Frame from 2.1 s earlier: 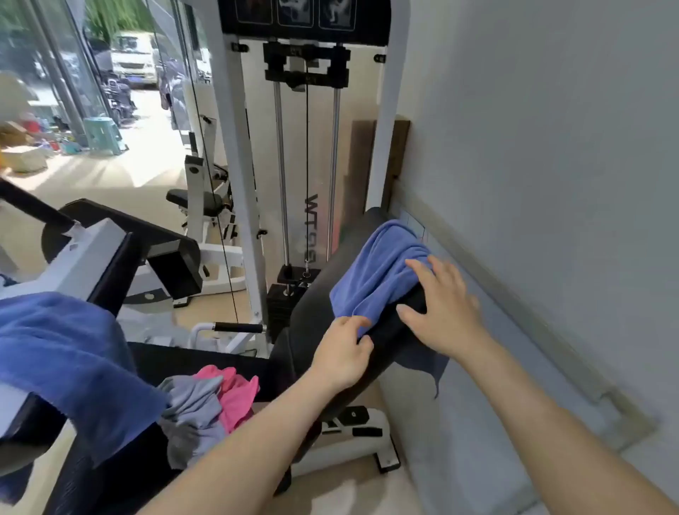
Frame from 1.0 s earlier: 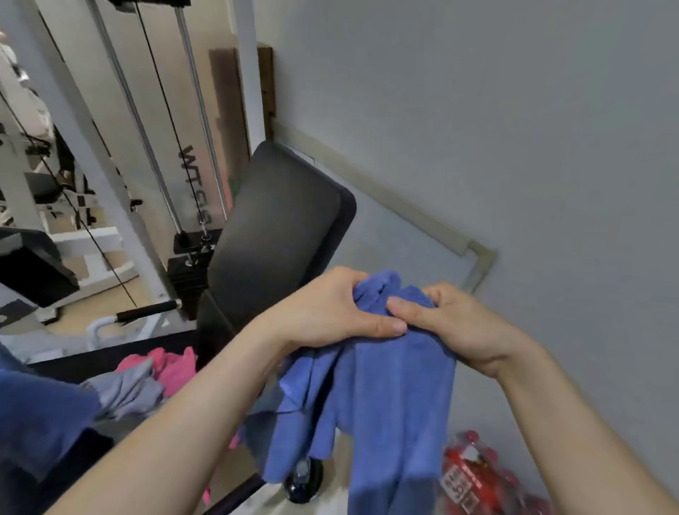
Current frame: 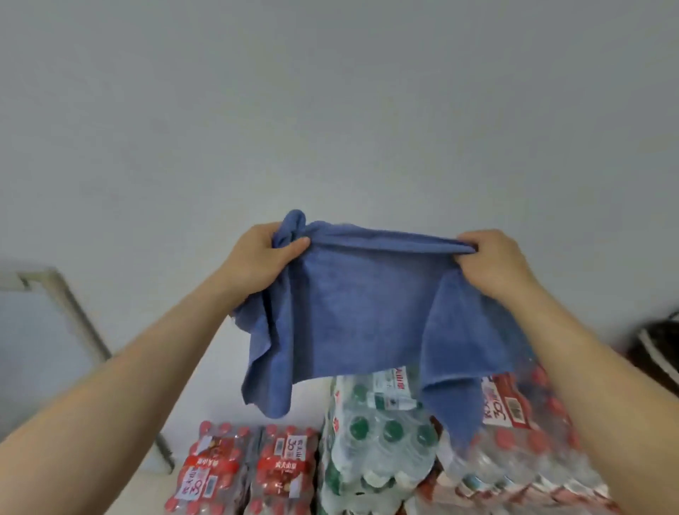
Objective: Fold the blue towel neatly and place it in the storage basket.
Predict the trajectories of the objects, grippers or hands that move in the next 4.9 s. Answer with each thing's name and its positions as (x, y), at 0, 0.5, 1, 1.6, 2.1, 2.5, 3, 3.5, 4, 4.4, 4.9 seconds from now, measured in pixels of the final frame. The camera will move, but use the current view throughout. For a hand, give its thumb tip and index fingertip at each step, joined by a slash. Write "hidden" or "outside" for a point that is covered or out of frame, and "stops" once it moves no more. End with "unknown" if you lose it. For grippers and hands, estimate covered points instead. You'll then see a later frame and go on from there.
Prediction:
blue towel: (371, 303) (441, 345) (445, 373) (442, 391) (409, 401) (437, 384) (443, 379) (446, 375) (448, 371) (444, 402) (444, 402)
left hand: (309, 234)/(285, 254) (397, 347)/(379, 349) (464, 383)/(456, 386) (573, 429)/(570, 433) (521, 347)/(522, 356) (545, 342)/(543, 339) (578, 356)/(572, 342) (580, 361)/(567, 352) (591, 341)/(597, 333) (616, 400)/(591, 373) (624, 397)/(604, 372)
right hand: (466, 252)/(453, 256) (554, 372)/(539, 365) (537, 403)/(541, 415) (585, 403)/(596, 393) (585, 426)/(582, 410) (631, 415)/(638, 388) (644, 429)/(636, 419) (670, 466)/outside (669, 459)/(663, 442) (634, 427)/(628, 407) (665, 458)/(650, 432)

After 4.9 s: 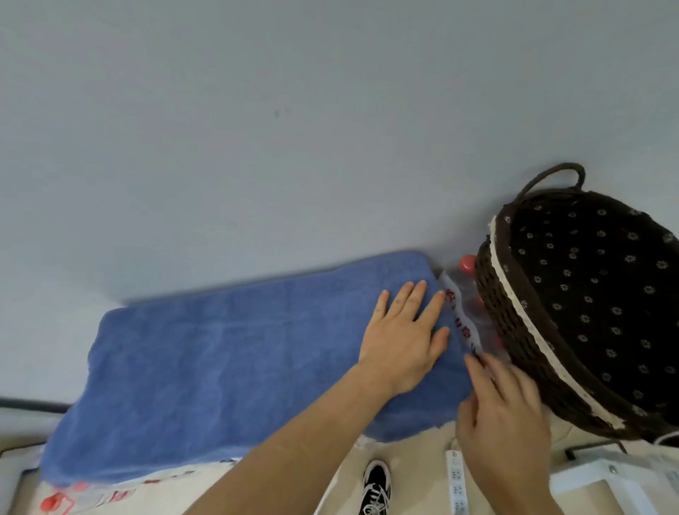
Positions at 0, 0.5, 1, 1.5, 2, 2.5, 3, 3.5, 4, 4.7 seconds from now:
blue towel: (255, 366) (310, 336) (264, 358) (276, 362) (253, 371) (253, 371) (267, 363) (266, 376) (269, 365) (235, 391)
left hand: (437, 327)/(431, 291) (92, 437)/(95, 415) (16, 464)/(34, 464) (76, 377)/(85, 355) (167, 407)/(190, 382) (399, 460)/(406, 436) (469, 484)/(453, 443) (470, 424)/(458, 433) (384, 384)/(379, 415) (123, 449)/(134, 460)
right hand: (472, 399)/(468, 364) (243, 417)/(242, 384) (192, 496)/(143, 432) (140, 497)/(134, 440) (371, 429)/(370, 424) (476, 406)/(460, 410) (479, 415)/(478, 432) (462, 382)/(467, 376) (446, 339)/(437, 325) (148, 383)/(116, 364)

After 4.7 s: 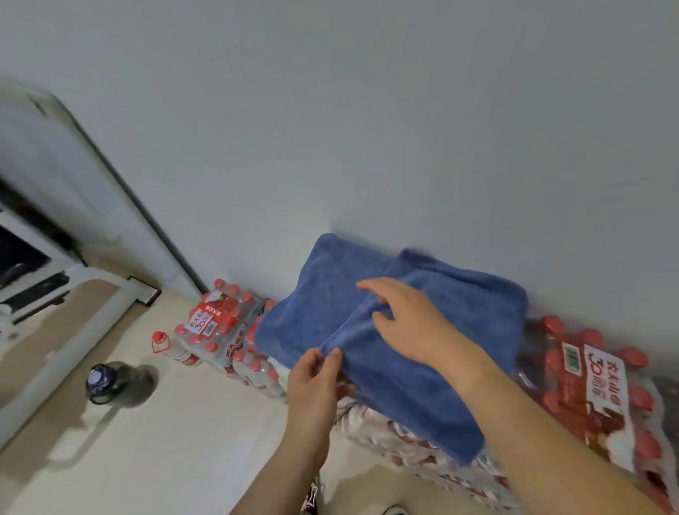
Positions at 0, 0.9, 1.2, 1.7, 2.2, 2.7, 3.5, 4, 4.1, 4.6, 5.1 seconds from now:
blue towel: (393, 356) (408, 297) (420, 350) (503, 398) (511, 401) (548, 359) (616, 358) (485, 412) (505, 443) (473, 373) (472, 379)
left hand: (337, 350)/(341, 363) (286, 311)/(287, 309) (411, 303)/(413, 282) (640, 343)/(678, 335) outside (571, 405)/(586, 406) (433, 386)/(431, 398) (328, 232)/(309, 242) (341, 213)/(339, 199) (425, 250)/(436, 254) (429, 260)/(427, 251)
right hand: (376, 312)/(356, 283) (325, 328)/(314, 328) (416, 312)/(418, 307) outside outside outside outside unknown

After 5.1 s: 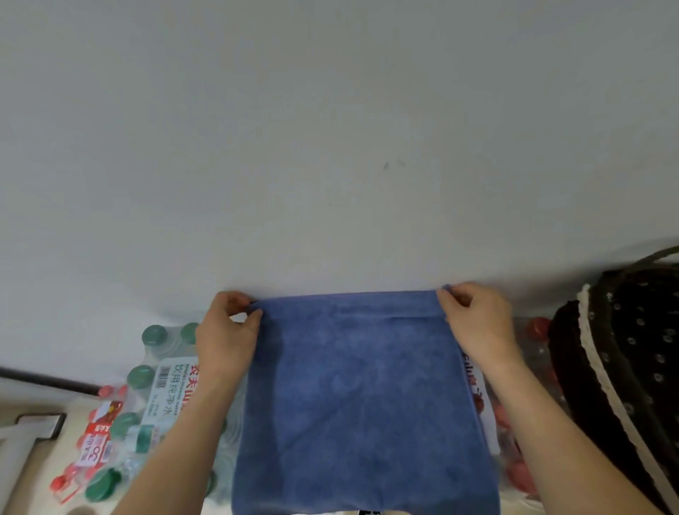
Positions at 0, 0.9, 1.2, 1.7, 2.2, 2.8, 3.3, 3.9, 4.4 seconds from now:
blue towel: (363, 404) (355, 414) (356, 432) (341, 456) (335, 455) (336, 460) outside outside (327, 425)
left hand: (258, 312)/(247, 305) outside/(242, 505) outside outside outside outside (316, 511)/(335, 510) outside (236, 418)/(245, 425)
right hand: (441, 290)/(445, 309) outside outside outside outside outside outside unknown

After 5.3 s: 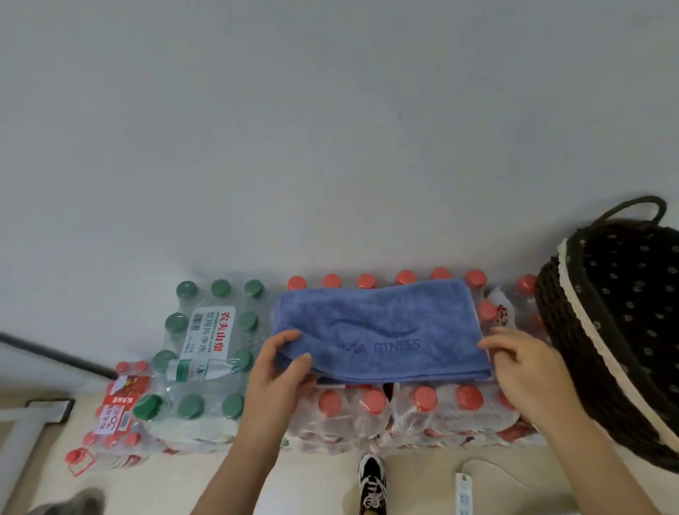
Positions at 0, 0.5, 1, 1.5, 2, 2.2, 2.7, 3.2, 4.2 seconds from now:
blue towel: (382, 331) (381, 325) (372, 334) (372, 334) (381, 338) (368, 330) (360, 284) (372, 335) (320, 337)
left hand: (311, 360)/(309, 338) (285, 350)/(274, 367) (321, 320)/(319, 295) (323, 317)/(285, 294) (298, 313)/(295, 327) (276, 303)/(276, 305) (247, 325)/(270, 315) (290, 351)/(296, 346) (282, 347)/(301, 288)
right hand: (499, 355)/(479, 347) (358, 396)/(354, 364) (371, 322)/(371, 291) (417, 313)/(441, 279) (442, 311)/(436, 298) (433, 304)/(430, 298) (481, 326)/(464, 302) (403, 344)/(398, 317) (316, 307)/(301, 306)

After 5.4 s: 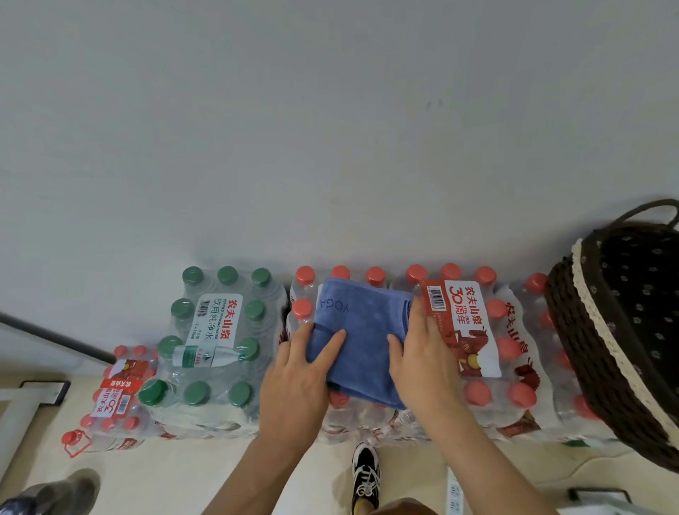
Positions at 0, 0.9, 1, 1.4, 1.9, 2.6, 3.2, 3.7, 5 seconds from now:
blue towel: (361, 340) (358, 329) (362, 332) (349, 360) (353, 349) (364, 337) (351, 339) (329, 336) (648, 415)
left hand: (327, 385)/(338, 336) (381, 377)/(385, 369) (365, 358)/(372, 355) (296, 313)/(296, 298) (367, 411)/(364, 360) (347, 334)/(353, 324) (342, 321)/(324, 284) (296, 307)/(281, 274) (598, 374)/(607, 372)
right hand: (390, 329)/(417, 293) (393, 390)/(377, 341) (385, 385)/(378, 343) (358, 328)/(368, 330) (358, 321)/(357, 310) (356, 316)/(351, 315) (355, 343)/(346, 332) (336, 339)/(337, 332) outside

